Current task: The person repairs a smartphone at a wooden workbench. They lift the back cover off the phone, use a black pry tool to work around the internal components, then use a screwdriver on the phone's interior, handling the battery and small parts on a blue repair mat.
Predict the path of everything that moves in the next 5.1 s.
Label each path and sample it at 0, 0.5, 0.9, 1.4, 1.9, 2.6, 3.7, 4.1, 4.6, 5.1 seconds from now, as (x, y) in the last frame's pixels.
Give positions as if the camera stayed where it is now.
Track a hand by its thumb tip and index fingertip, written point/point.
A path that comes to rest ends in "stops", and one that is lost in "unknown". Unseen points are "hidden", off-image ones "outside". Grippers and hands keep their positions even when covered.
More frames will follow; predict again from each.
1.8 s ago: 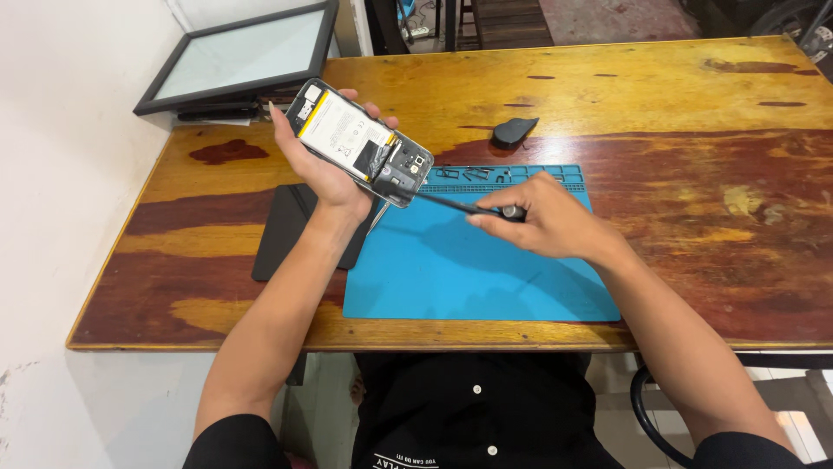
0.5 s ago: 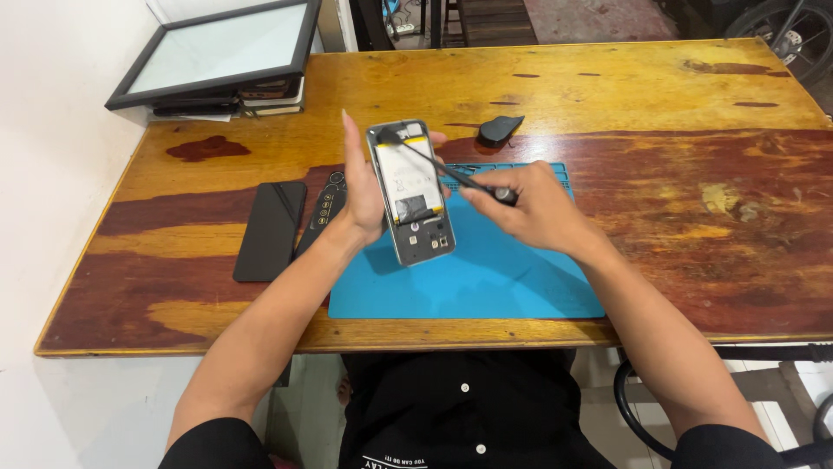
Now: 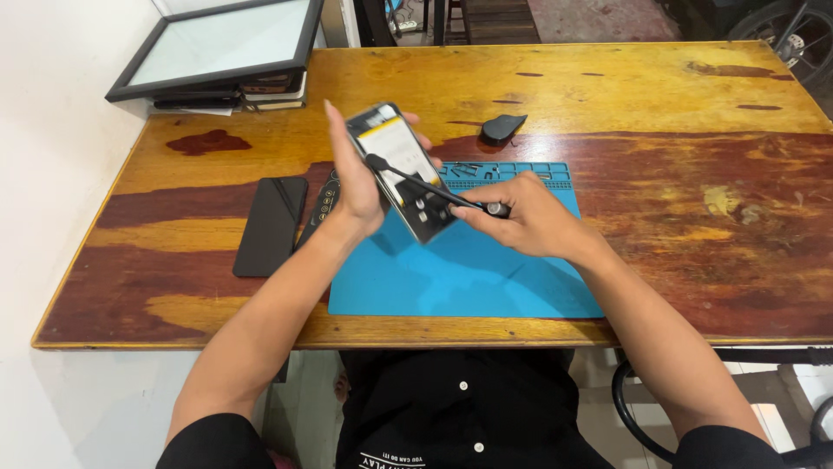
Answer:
opened smartphone with exposed battery: (402, 173) (371, 149) (348, 139) (386, 163) (373, 155) (398, 167) (360, 148) (383, 158) (392, 166) (357, 144)
left hand: (321, 109)/(411, 122) (284, 111)/(360, 105) (256, 103)/(329, 97) (312, 114)/(375, 118) (299, 109)/(360, 111) (329, 116)/(396, 122) (281, 108)/(345, 108) (309, 108)/(371, 115) (332, 120)/(380, 125) (281, 104)/(342, 103)
right hand: (460, 214)/(449, 200) (454, 223)/(449, 217) (463, 219)/(459, 211) (459, 219)/(455, 211) (455, 223)/(457, 223) (458, 217)/(457, 215) (453, 218)/(449, 215) (456, 217)/(448, 210) (452, 219)/(447, 215) (454, 218)/(461, 223)

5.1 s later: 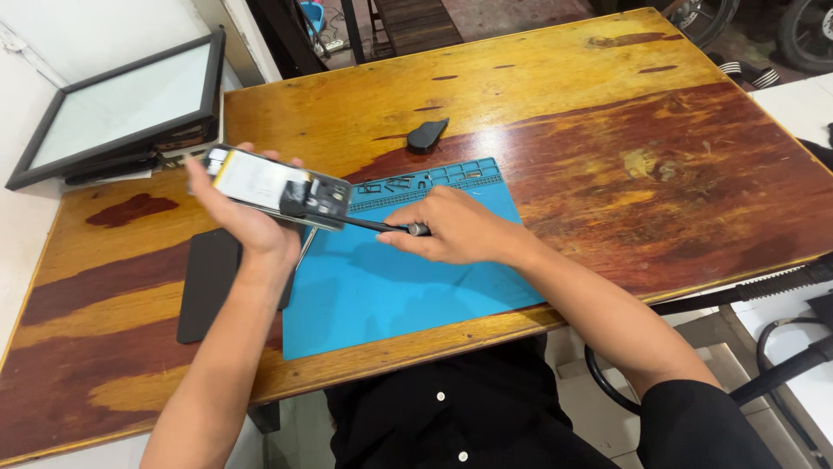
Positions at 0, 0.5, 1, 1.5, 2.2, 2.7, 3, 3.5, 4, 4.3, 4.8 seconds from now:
opened smartphone with exposed battery: (276, 186) (289, 192) (341, 214) (327, 209) (348, 219) (346, 216) (345, 216) (335, 209) (326, 205) (335, 210) (340, 215)
black long-handled brush: (349, 220) (348, 220) (353, 213) (350, 215) (374, 196) (375, 197) (351, 198) (358, 187) (363, 181) (343, 207) (360, 196)
silver precision screwdriver: (418, 229) (419, 229) (419, 226) (423, 223) (422, 208) (423, 209) (419, 217) (423, 209) (426, 205) (416, 221) (422, 212)
left hand: (182, 164)/(251, 149) (196, 162)/(266, 154) (271, 170)/(333, 171) (225, 172)/(335, 157) (270, 165)/(353, 167) (272, 162)/(350, 166) (269, 162)/(346, 165) (257, 160)/(331, 159) (244, 158)/(322, 164) (260, 162)/(332, 161) (261, 165)/(342, 165)
right hand: (384, 240)/(395, 242) (385, 242)/(388, 241) (386, 237)/(380, 230) (389, 235)/(394, 230) (386, 215)/(398, 217) (389, 215)/(390, 211) (385, 223)/(388, 219) (388, 213)/(389, 201) (390, 206)/(396, 202) (381, 230)/(379, 224) (383, 215)/(383, 209)

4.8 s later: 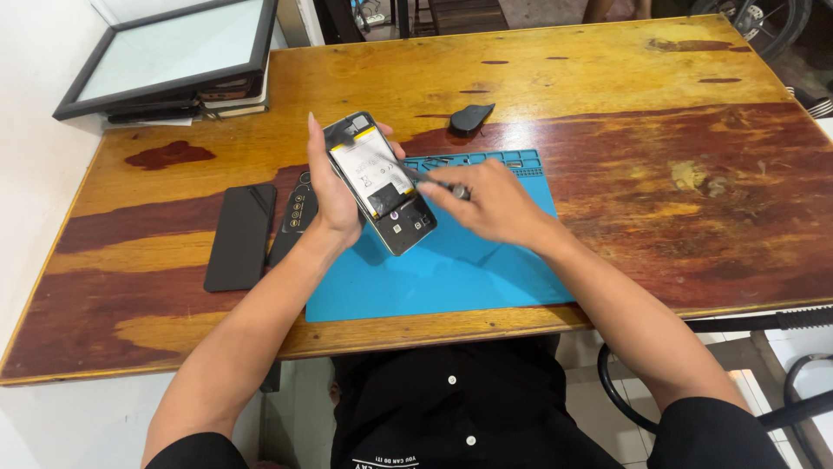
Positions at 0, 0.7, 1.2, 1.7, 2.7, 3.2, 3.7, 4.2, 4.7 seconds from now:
black long-handled brush: (401, 167) (387, 164) (387, 173) (384, 177) (411, 173) (407, 145) (408, 150) (403, 154) (388, 174)
silver precision screwdriver: (461, 191) (454, 196) (453, 200) (449, 204) (457, 191) (467, 182) (464, 184) (462, 187) (452, 200)
left hand: (307, 122)/(386, 134) (313, 117)/(384, 132) (314, 117)/(384, 132) (324, 120)/(389, 136) (322, 120)/(388, 140) (321, 123)/(387, 137) (324, 120)/(382, 136) (319, 119)/(376, 138) (313, 120)/(366, 132)
right hand: (422, 189)/(421, 184) (420, 195)/(425, 197) (418, 200)/(425, 201) (415, 204)/(421, 203) (418, 187)/(423, 189) (431, 174)/(436, 167) (430, 178)/(434, 175) (426, 181)/(433, 180) (414, 199)/(418, 203)

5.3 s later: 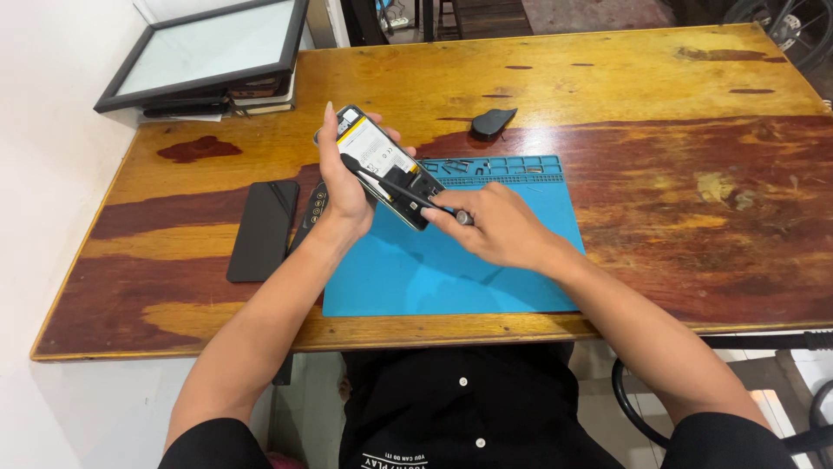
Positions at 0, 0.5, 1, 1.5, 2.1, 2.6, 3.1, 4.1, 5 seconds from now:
opened smartphone with exposed battery: (384, 167) (377, 162) (373, 159) (372, 160) (376, 160) (368, 156) (367, 157) (383, 175) (394, 233)
black long-handled brush: (397, 188) (404, 187) (416, 177) (424, 164) (417, 168) (468, 133) (448, 212) (461, 200) (458, 202)
silver precision screwdriver: (462, 218) (464, 213) (474, 200) (487, 189) (482, 196) (512, 161) (485, 209) (507, 189) (481, 154)
left hand: (323, 111)/(378, 121) (310, 111)/(364, 117) (301, 110)/(360, 112) (296, 108)/(367, 107) (296, 110)/(370, 109) (276, 108)/(369, 99) (258, 117)/(375, 100) (272, 124)/(383, 75) (411, 208)/(447, 193)
right hand: (430, 216)/(432, 215) (432, 214)/(432, 212) (439, 199)/(445, 206) (450, 185)/(457, 194) (443, 193)/(449, 199) (484, 158)/(490, 155) (458, 224)/(481, 223) (484, 210)/(515, 199) (499, 140)/(487, 143)

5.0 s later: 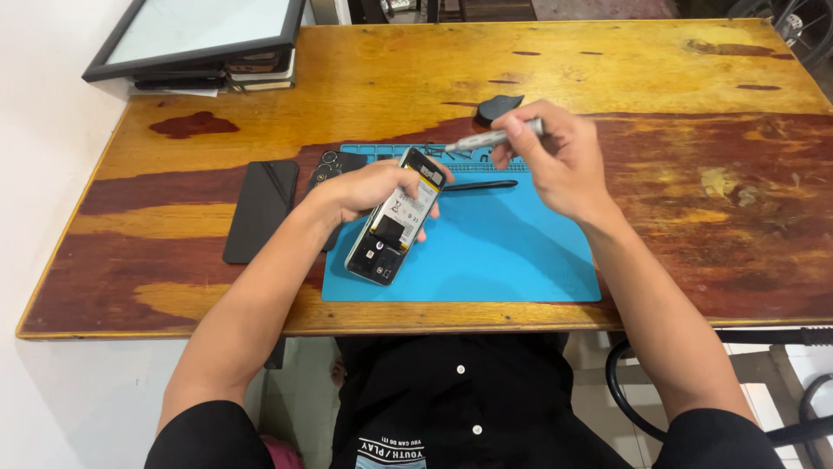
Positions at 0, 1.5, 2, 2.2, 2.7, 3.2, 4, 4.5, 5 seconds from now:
opened smartphone with exposed battery: (396, 218) (394, 220) (428, 208) (428, 210) (381, 156) (449, 188) (431, 226) (406, 139) (375, 127)
black long-handled brush: (476, 185) (476, 185) (476, 185) (476, 185) (476, 185) (476, 185) (476, 185) (476, 185) (468, 147)
silver precision screwdriver: (489, 138) (487, 152) (493, 182) (497, 189) (485, 127) (465, 132) (445, 175) (496, 103) (475, 133)
left hand: (414, 193)/(451, 178) (432, 193)/(438, 176) (423, 235)/(427, 169) (418, 237)/(426, 180) (390, 143)/(390, 83) (414, 140)/(422, 135) (436, 176)/(460, 202) (384, 97)/(432, 115) (336, 85)/(392, 94)
right hand: (510, 125)/(497, 127) (487, 166)/(501, 167) (495, 170)/(522, 189) (490, 173)/(521, 191) (469, 182)/(487, 159) (451, 225)/(459, 152) (465, 252)/(453, 183) (466, 163)/(494, 130) (489, 162)/(494, 152)

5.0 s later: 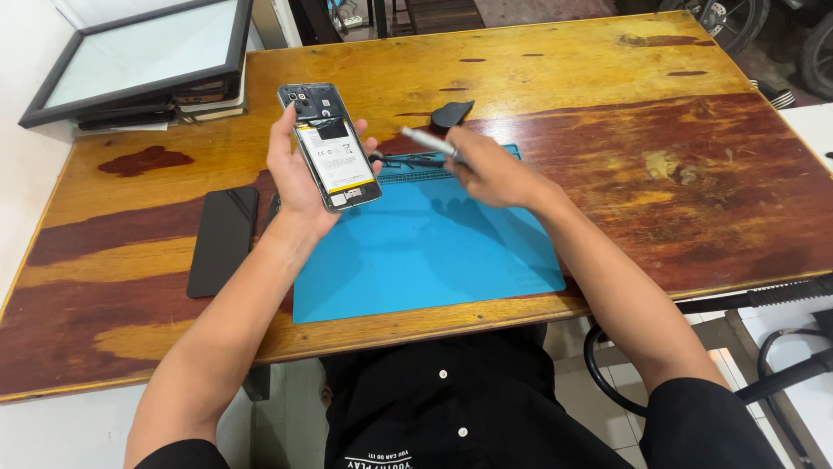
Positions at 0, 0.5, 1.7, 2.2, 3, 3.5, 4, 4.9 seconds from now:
opened smartphone with exposed battery: (329, 146) (335, 146) (310, 132) (299, 132) (317, 137) (328, 148) (350, 158) (368, 166)
black long-handled brush: (410, 159) (413, 146) (414, 148) (437, 146) (380, 146) (377, 155) (369, 180) (375, 156)
silver precision screwdriver: (429, 142) (450, 117) (439, 121) (426, 128) (433, 126) (431, 130) (414, 147) (432, 127)
left hand: (284, 109)/(343, 112) (292, 109)/(349, 107) (308, 107)/(326, 109) (302, 108)/(319, 111) (315, 113)/(334, 113) (258, 111)/(346, 118) (285, 120)/(377, 133) (346, 156)/(400, 157)
right hand: (447, 168)/(450, 159) (443, 152)/(461, 143) (427, 158)/(449, 157) (419, 164)/(443, 166) (424, 160)/(447, 167) (422, 164)/(441, 166) (409, 179)/(432, 179) (419, 164)/(444, 165)

